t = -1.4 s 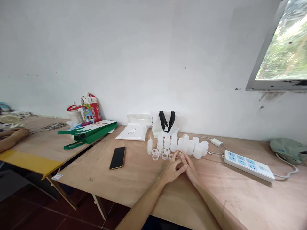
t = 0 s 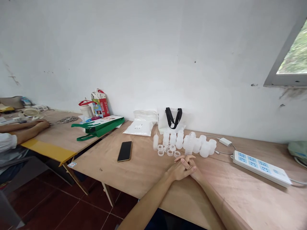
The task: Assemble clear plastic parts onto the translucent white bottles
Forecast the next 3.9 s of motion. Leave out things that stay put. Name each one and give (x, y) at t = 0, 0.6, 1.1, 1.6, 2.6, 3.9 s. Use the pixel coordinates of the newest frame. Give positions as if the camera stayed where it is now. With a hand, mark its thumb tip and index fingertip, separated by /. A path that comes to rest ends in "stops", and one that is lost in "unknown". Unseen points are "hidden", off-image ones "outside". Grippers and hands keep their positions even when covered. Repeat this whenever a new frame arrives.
translucent screw ring: (177, 155) (177, 155) (177, 155) (181, 155) (182, 156) (183, 157)
left hand: (195, 170)/(196, 158) (183, 154)/(178, 142) (178, 155)/(178, 145) (179, 156)/(182, 152) stops

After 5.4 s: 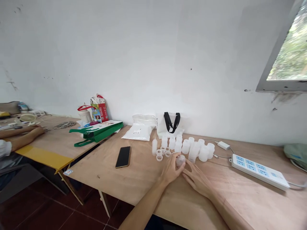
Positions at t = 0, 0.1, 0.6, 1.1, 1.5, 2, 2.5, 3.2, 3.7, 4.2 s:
clear bottle cap: (180, 160) (181, 161) (187, 170) (191, 172) hidden hidden hidden (191, 177) stops
clear bottle cap: (181, 158) (181, 159) (186, 167) (186, 169) hidden hidden hidden (188, 169) stops
clear silicone nipple: hidden hidden hidden hidden hidden (154, 142) (154, 142) (162, 162) (162, 165) (160, 172)
clear silicone nipple: hidden hidden hidden hidden hidden (154, 144) (154, 144) (162, 163) stops
left hand: (183, 164)/(181, 154) (184, 163)/(181, 154) (190, 175)/(190, 165) (188, 178)/(188, 162) (162, 155)/(163, 151) (157, 145)/(154, 140) (155, 143)/(153, 139) (163, 164)/(162, 161) (161, 167)/(164, 163) (158, 172)/(160, 174)
right hand: (186, 174)/(179, 167) (187, 174)/(179, 169) (190, 165)/(187, 163) (195, 167)/(191, 165) (185, 176)/(181, 173) (189, 170)/(183, 170) (189, 169)/(182, 169) (189, 166)/(184, 167) stops

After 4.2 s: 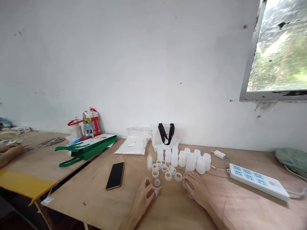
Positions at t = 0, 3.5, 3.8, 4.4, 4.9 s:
translucent screw ring: (178, 176) (178, 176) (178, 176) (178, 179) (180, 194)
translucent screw ring: (168, 176) (168, 176) (168, 176) (169, 180) (170, 190)
clear bottle cap: (190, 194) (197, 193) stops
clear bottle cap: (186, 183) (196, 183) stops
left hand: (154, 191)/(156, 194) (181, 201)/(183, 188) (183, 190)/(182, 178) (180, 192)/(181, 180) (182, 208)/(183, 195)
right hand: (186, 180)/(182, 183) (213, 204)/(227, 220) (205, 164)/(206, 171) (201, 165)/(202, 156) (202, 163)/(206, 156)

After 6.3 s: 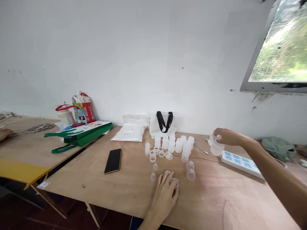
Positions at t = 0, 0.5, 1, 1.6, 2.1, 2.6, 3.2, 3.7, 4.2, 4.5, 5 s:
pair of translucent white bottles: (216, 145) (181, 170) (179, 169) (176, 168) stops
translucent screw ring: (175, 183) (169, 180) (164, 177) stops
translucent screw ring: (167, 173) (164, 171) (162, 168) stops
left hand: (175, 188)/(179, 185) (167, 181)/(173, 181) (165, 182)/(163, 163) (158, 183)/(156, 163) (158, 179)/(157, 164) stops
right hand: (218, 141)/(212, 138) (186, 165)/(180, 164) unknown

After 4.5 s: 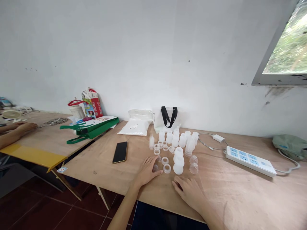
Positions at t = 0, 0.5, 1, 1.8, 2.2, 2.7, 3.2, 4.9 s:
clear silicone nipple: (155, 168) (155, 168) (155, 168) (155, 168) (155, 168) (155, 168) (156, 167) (163, 167)
left hand: (162, 171)/(161, 157) (162, 172)/(161, 157) (162, 172)/(161, 157) (162, 172)/(160, 157) (162, 172)/(161, 157) (160, 172)/(158, 154) (155, 170)/(157, 159) (167, 171)/(165, 168)
right hand: (176, 181)/(177, 187) (175, 181)/(177, 187) (176, 181)/(177, 188) (175, 182)/(176, 187) (175, 181)/(176, 187) (179, 178)/(181, 185) (199, 148)/(202, 156) (195, 158)/(194, 164)

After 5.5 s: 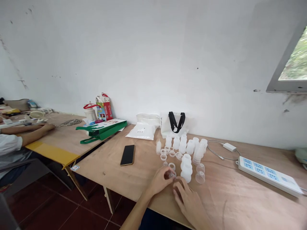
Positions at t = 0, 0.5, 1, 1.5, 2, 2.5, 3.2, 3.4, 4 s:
clear silicone nipple: (171, 175) (171, 179) (173, 182) (174, 186) (171, 182) (177, 178) stops
left hand: (174, 179)/(175, 177) (177, 174)/(174, 176) (177, 176)/(179, 181) (177, 179)/(181, 181) (178, 189)/(179, 184) (177, 173)/(179, 173) (177, 175)/(179, 173) stops
right hand: (177, 190)/(173, 190) (176, 190)/(169, 181) (177, 186)/(175, 187) (177, 184)/(179, 187) (180, 183)/(179, 182) (181, 185)/(178, 184) (184, 185)/(178, 185) (181, 185)/(177, 186) (181, 186)/(176, 184)

